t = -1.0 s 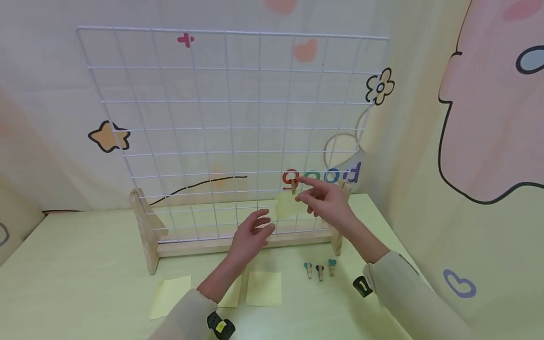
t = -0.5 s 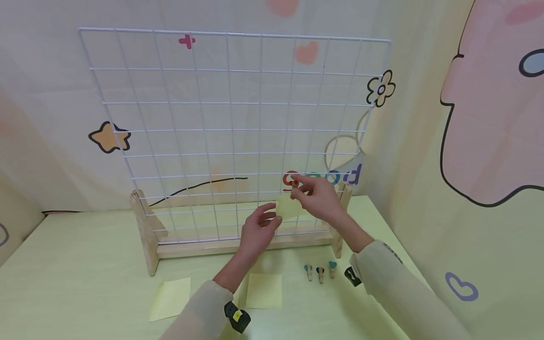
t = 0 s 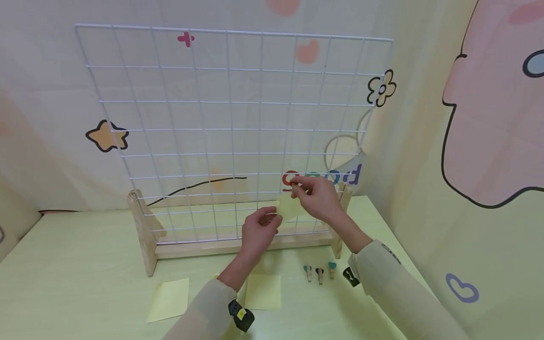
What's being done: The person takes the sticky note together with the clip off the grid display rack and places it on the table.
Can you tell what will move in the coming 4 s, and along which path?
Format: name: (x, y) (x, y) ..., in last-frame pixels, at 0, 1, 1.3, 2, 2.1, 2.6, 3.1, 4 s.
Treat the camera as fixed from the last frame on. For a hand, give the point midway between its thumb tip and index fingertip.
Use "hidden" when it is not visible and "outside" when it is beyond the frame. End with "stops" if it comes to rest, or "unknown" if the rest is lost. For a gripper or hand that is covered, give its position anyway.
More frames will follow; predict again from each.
yellow sticky note: (289, 207) (287, 211) (283, 219) (237, 246) (231, 252) (220, 306) (221, 335) (220, 338)
small wooden clip with red top: (295, 186) (298, 188) (305, 194) (304, 232) (304, 235) (298, 261) (298, 269) (296, 277)
left hand: (282, 210) (278, 214) (271, 221) (229, 245) (224, 251) (212, 293) (212, 325) (212, 327)
right hand: (293, 185) (300, 181) (307, 187) (306, 225) (305, 230) (300, 252) (298, 261) (297, 263)

